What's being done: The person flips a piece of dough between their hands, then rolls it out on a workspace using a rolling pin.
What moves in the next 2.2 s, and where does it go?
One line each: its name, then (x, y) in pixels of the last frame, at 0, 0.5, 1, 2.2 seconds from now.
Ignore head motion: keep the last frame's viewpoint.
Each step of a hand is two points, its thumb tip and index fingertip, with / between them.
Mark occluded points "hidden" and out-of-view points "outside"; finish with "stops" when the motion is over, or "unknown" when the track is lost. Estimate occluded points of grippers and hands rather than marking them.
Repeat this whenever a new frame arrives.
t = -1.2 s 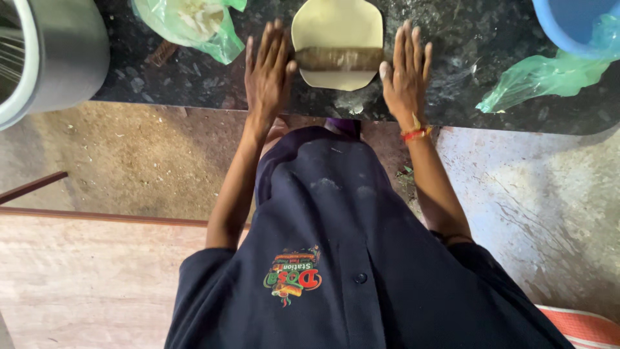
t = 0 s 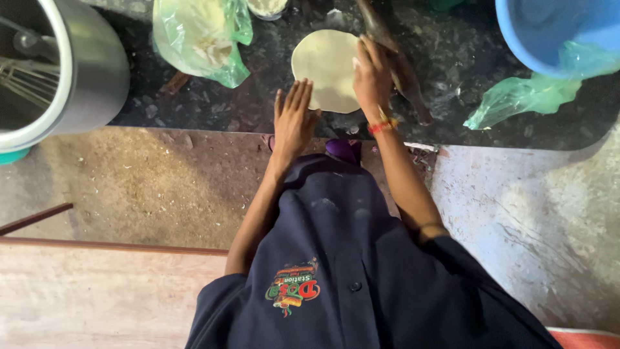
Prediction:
flat round dough: (328, 71) (328, 71) (293, 107) (224, 186)
left hand: (318, 110)/(310, 82) (315, 121)/(307, 92) (294, 122)/(286, 113) (254, 209)/(231, 184)
right hand: (359, 62)/(364, 36) (349, 47)/(353, 40) (289, 133)/(283, 130) (229, 153)/(205, 148)

